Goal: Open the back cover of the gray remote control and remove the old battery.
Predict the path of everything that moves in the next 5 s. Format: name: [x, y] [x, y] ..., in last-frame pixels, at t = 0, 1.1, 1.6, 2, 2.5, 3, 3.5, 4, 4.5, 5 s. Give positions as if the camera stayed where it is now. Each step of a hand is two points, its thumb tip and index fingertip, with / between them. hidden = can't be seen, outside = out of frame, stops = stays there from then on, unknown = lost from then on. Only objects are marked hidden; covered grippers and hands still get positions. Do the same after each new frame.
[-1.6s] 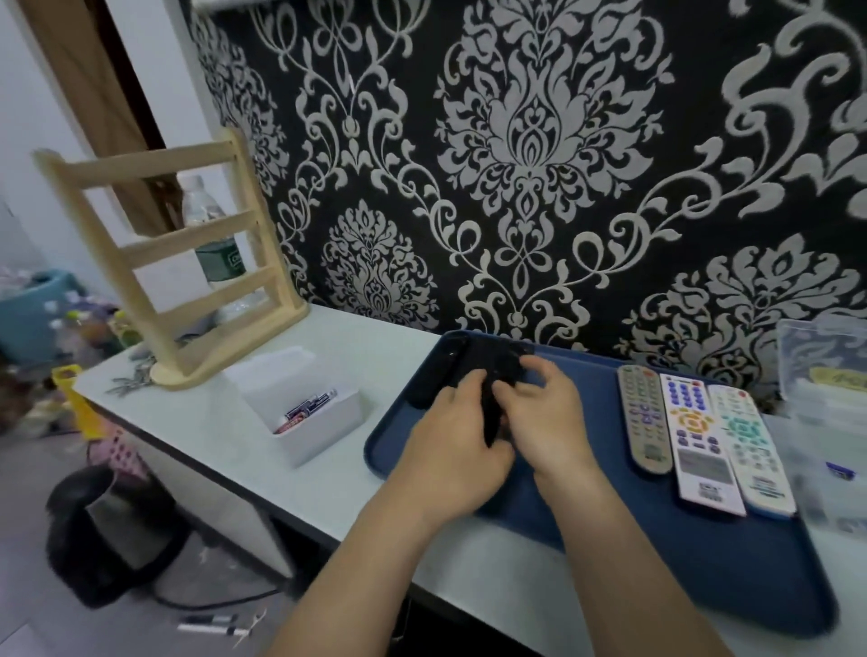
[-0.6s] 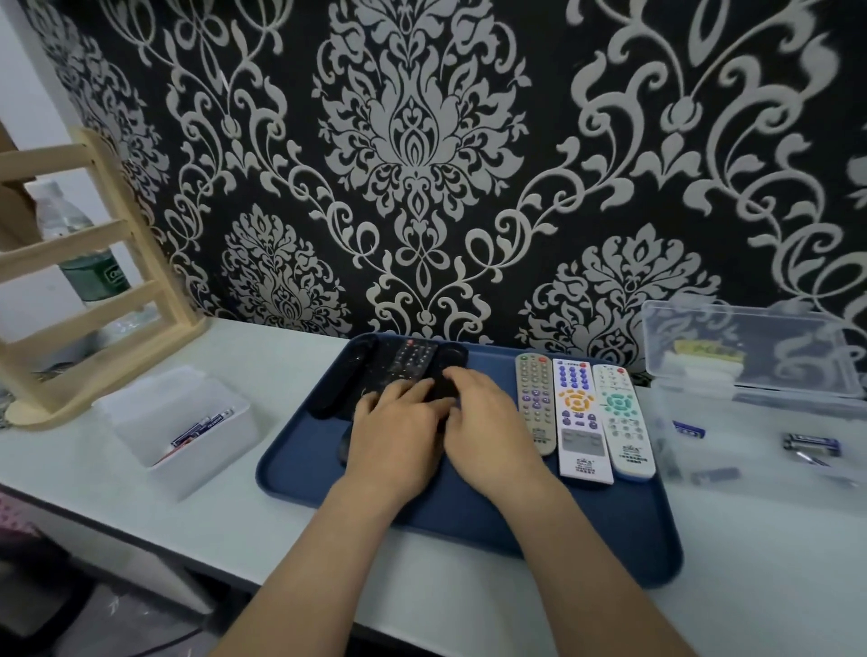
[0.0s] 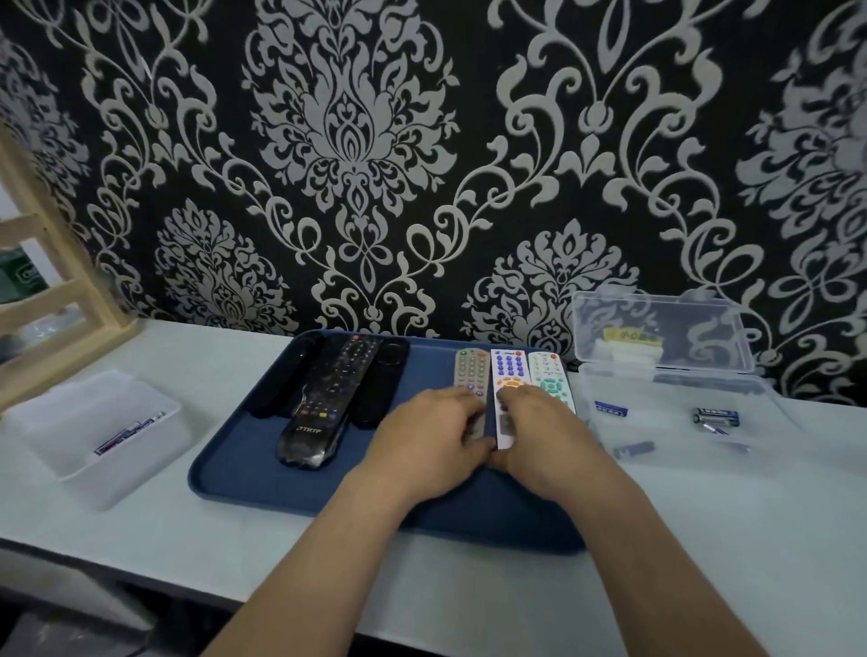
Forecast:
gray remote control with black back: [471, 387] [459, 348] [455, 345] [430, 352] [464, 342] [497, 339] [454, 349] [439, 348] [436, 338] [450, 341]
black battery cover with white label: hidden [444, 379] [444, 385] [439, 397] [449, 380] [411, 438] [433, 475] stops
dark blue and silver AAA battery: hidden hidden hidden hidden hidden [488, 351] [448, 369] [436, 373] [440, 366] [443, 358]
dark blue and silver AAA battery: hidden hidden hidden hidden hidden [499, 354] [460, 370] [448, 371] [453, 367] [457, 362]
left hand: [495, 436]/[481, 408] [441, 357]/[448, 345] [440, 352]/[455, 335] [434, 373]/[446, 367] [445, 389]/[468, 348] [389, 425]/[430, 431] [409, 379]/[417, 365] [435, 390]/[433, 357] [437, 353]/[433, 354] [451, 370]/[446, 324]
right hand: [481, 451]/[492, 405] [451, 352]/[429, 352] [448, 358]/[423, 327] [432, 367]/[403, 347] [447, 350]/[431, 345] [472, 354]/[470, 351] [464, 339]/[430, 359] [450, 338]/[414, 352] [449, 343]/[422, 376] [466, 331]/[426, 338]

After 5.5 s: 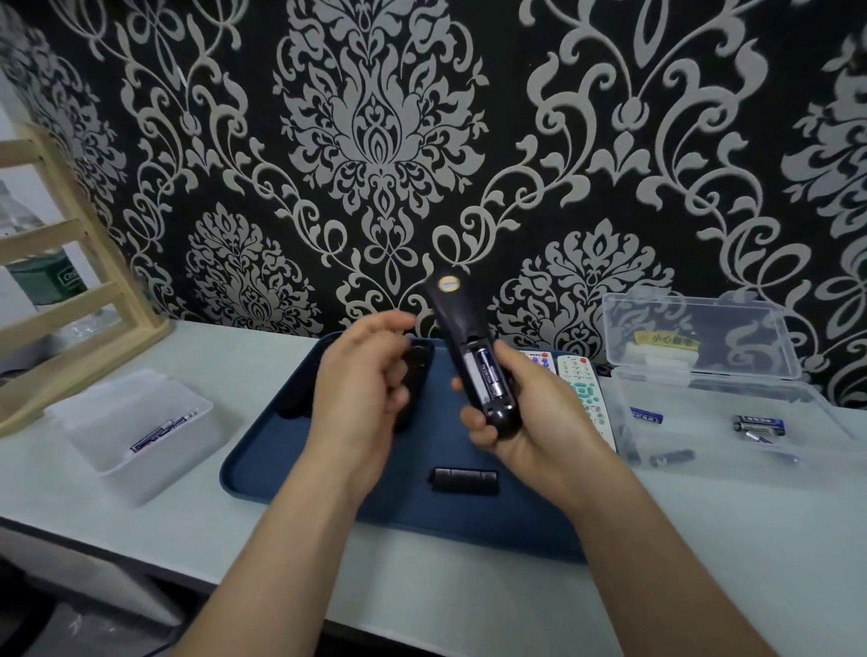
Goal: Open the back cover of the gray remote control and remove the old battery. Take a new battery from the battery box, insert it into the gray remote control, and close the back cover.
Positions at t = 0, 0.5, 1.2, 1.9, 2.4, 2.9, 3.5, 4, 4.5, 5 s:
gray remote control with black back: [473, 352] [487, 405] [505, 429] [509, 436] [506, 422] [409, 408] [301, 384] [369, 373] [645, 313] [824, 342]
dark blue and silver AAA battery: [475, 374] [488, 349] [489, 385] [481, 372] [476, 363] hidden hidden hidden hidden hidden
dark blue and silver AAA battery: [489, 370] [493, 375] [499, 384] [501, 390] hidden hidden hidden hidden hidden hidden
left hand: [403, 343]/[414, 316] [507, 370]/[480, 405] [483, 376]/[475, 373] [484, 366]/[488, 366] [499, 366]/[476, 350] [370, 363]/[387, 353] [174, 377]/[212, 352] [324, 316]/[318, 300] [623, 392]/[634, 381] [690, 428]/[691, 430]
right hand: [486, 341]/[459, 363] [493, 325]/[473, 338] [494, 326]/[454, 365] [498, 323]/[454, 365] [508, 315]/[453, 343] [406, 327]/[375, 353] [314, 364]/[319, 355] [369, 398]/[366, 391] [651, 344]/[636, 326] [843, 375]/[822, 357]

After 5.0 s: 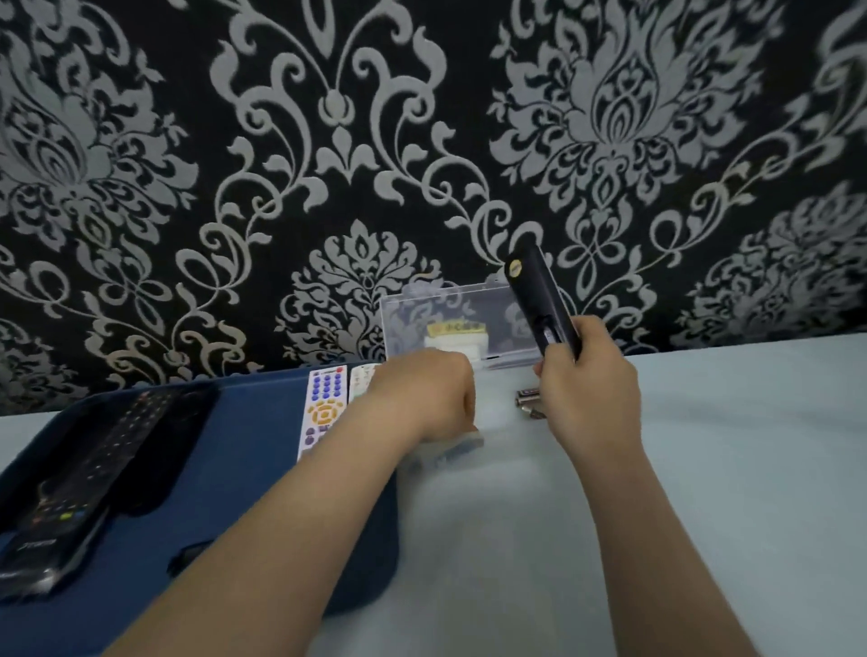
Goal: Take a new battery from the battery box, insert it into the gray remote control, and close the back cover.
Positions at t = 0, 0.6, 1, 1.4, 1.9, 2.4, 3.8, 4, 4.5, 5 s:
gray remote control with black back: [545, 314] [592, 324] [564, 319] [567, 329] [529, 346] [568, 335] [431, 305] [381, 309] [276, 348] [255, 346]
silver and black AAA battery: hidden hidden hidden [534, 396] [534, 396] hidden [384, 364] [314, 358] [211, 388] [245, 404]
left hand: [463, 419]/[466, 420] [525, 399]/[536, 399] [508, 410]/[492, 414] [462, 384]/[473, 385] [414, 410]/[411, 425] [539, 381]/[521, 392] [364, 362]/[376, 353] [263, 383]/[276, 357] [184, 373]/[194, 359] [253, 438]/[235, 388]
right hand: [560, 343]/[548, 328] [605, 345]/[589, 344] [562, 351]/[558, 337] [569, 337]/[581, 369] [538, 351]/[531, 371] [567, 342]/[555, 367] [395, 341]/[400, 328] [336, 343]/[343, 328] [284, 322]/[250, 354] [287, 324]/[211, 363]

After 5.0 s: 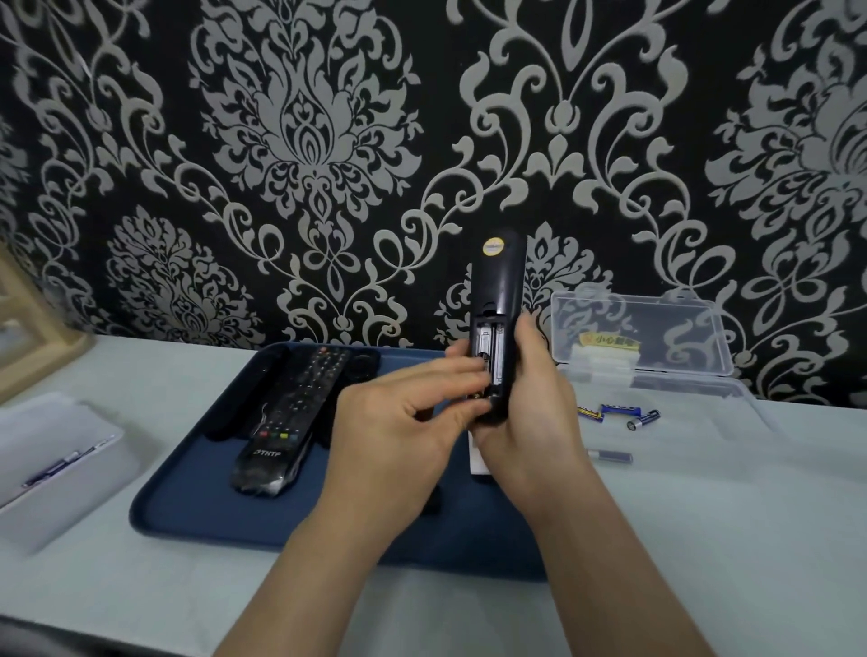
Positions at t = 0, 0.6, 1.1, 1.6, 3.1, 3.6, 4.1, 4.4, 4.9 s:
gray remote control with black back: [494, 322] [491, 318] [478, 313] [456, 325] [472, 342] [489, 338] [471, 330] [457, 328] [490, 330]
silver and black AAA battery: [482, 371] [497, 345] [485, 352] [465, 349] [495, 370] [502, 359] [480, 363] [472, 367] [498, 361]
silver and black AAA battery: hidden hidden hidden hidden [440, 402] [431, 359] [460, 366] [455, 359] [485, 364]
left hand: [479, 403]/[480, 356] [493, 394]/[502, 355] [484, 375]/[476, 331] [471, 370]/[456, 346] [465, 397]/[469, 323] [430, 354]/[412, 342] [460, 359]/[458, 335] [452, 352]/[448, 323] [479, 368]/[484, 336]
right hand: [514, 308]/[469, 330] [515, 311]/[458, 327] [499, 312]/[450, 324] [467, 319]/[434, 334] [441, 382]/[458, 342] [444, 373]/[464, 335] [498, 306]/[442, 329] [482, 314]/[439, 328] [508, 330]/[468, 337]

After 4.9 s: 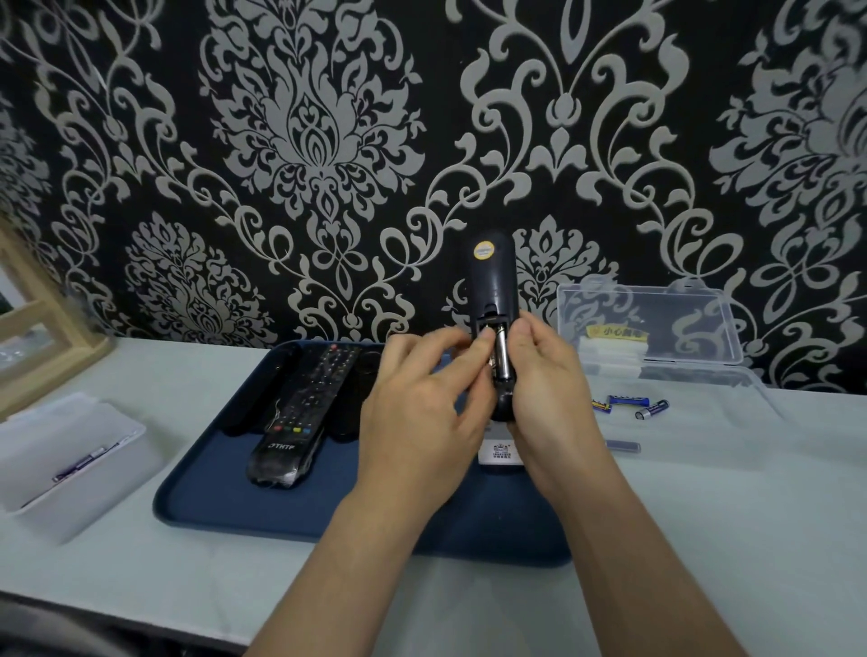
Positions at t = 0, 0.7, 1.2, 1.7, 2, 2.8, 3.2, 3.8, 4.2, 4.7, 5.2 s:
gray remote control with black back: [494, 322] [434, 355] [457, 368] [477, 351] [473, 345] [454, 352] [453, 350] [454, 346] [448, 347] [444, 352] [459, 351]
black battery cover with white label: [426, 488] [426, 488] [420, 492] [393, 398] [410, 403] [392, 379] [397, 382] [409, 380] [430, 386] [431, 390] [448, 382]
silver and black AAA battery: [503, 352] [485, 369] [472, 380] [486, 363] [483, 361] [466, 373] [465, 372] [465, 369] hidden hidden hidden
silver and black AAA battery: [490, 355] [472, 372] [460, 383] [473, 361] [469, 361] [452, 375] [452, 369] [451, 370] hidden hidden hidden
left hand: [484, 359]/[489, 329] [446, 368]/[456, 371] [440, 469]/[431, 440] [393, 385]/[409, 397] [416, 385]/[435, 388] [411, 369]/[388, 340] [420, 373]/[417, 329] [421, 355]/[413, 323] [449, 361]/[448, 327] [453, 364]/[445, 320] [445, 372]/[453, 338]
right hand: [513, 322]/[473, 329] [440, 389]/[417, 349] [459, 387]/[441, 360] [454, 361]/[453, 343] [436, 374]/[449, 341] [466, 322]/[426, 344] [444, 353]/[425, 338] [460, 336]/[430, 326] [457, 344]/[425, 332] [454, 346]/[419, 334] [455, 350]/[431, 335]

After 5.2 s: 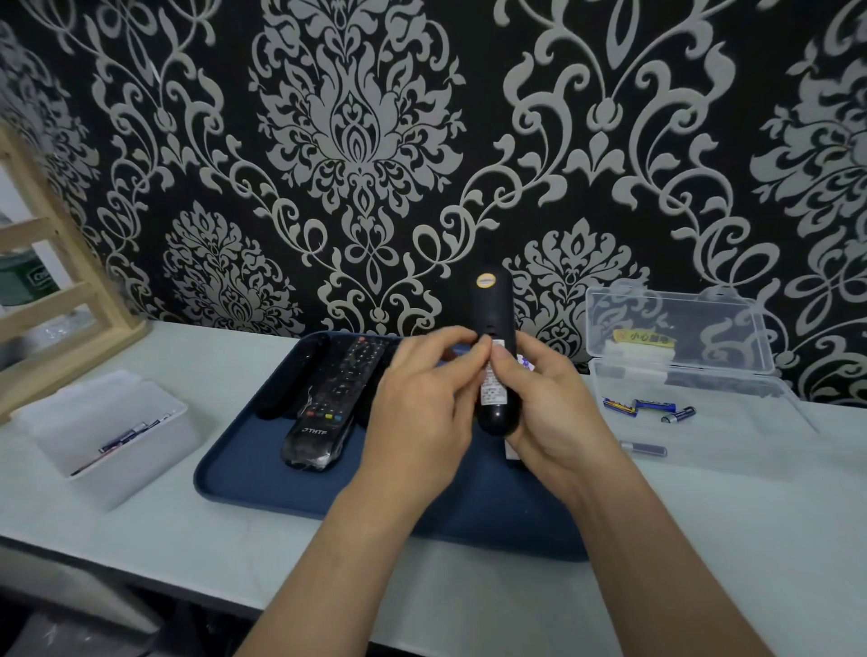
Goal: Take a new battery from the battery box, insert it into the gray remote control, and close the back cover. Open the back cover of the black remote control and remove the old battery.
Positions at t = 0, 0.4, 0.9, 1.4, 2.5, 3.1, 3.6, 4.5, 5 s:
gray remote control with black back: [494, 347] [490, 341] [487, 368] [430, 398] [419, 382] stops
white remote control with black back: [515, 447] [515, 447] [515, 447] [514, 388] [519, 360] [529, 328] [560, 332] [556, 339] [521, 331]
plain black battery cover: hidden hidden hidden hidden [542, 408] [525, 396] [546, 388] [490, 510] hidden
left hand: [481, 366]/[488, 334] [499, 356]/[500, 371] [475, 399]/[466, 385] [463, 447]/[433, 412] [531, 376]/[498, 323] [522, 340]/[540, 341] [560, 372]/[541, 310] [502, 454]/[519, 471] [533, 388]/[531, 371]
right hand: [489, 346]/[466, 330] [489, 343]/[468, 325] [474, 379]/[459, 388] [503, 396]/[507, 368] [535, 353]/[512, 341] [511, 353]/[500, 324] [538, 340]/[523, 320] [567, 339]/[535, 336] [537, 334]/[501, 326]

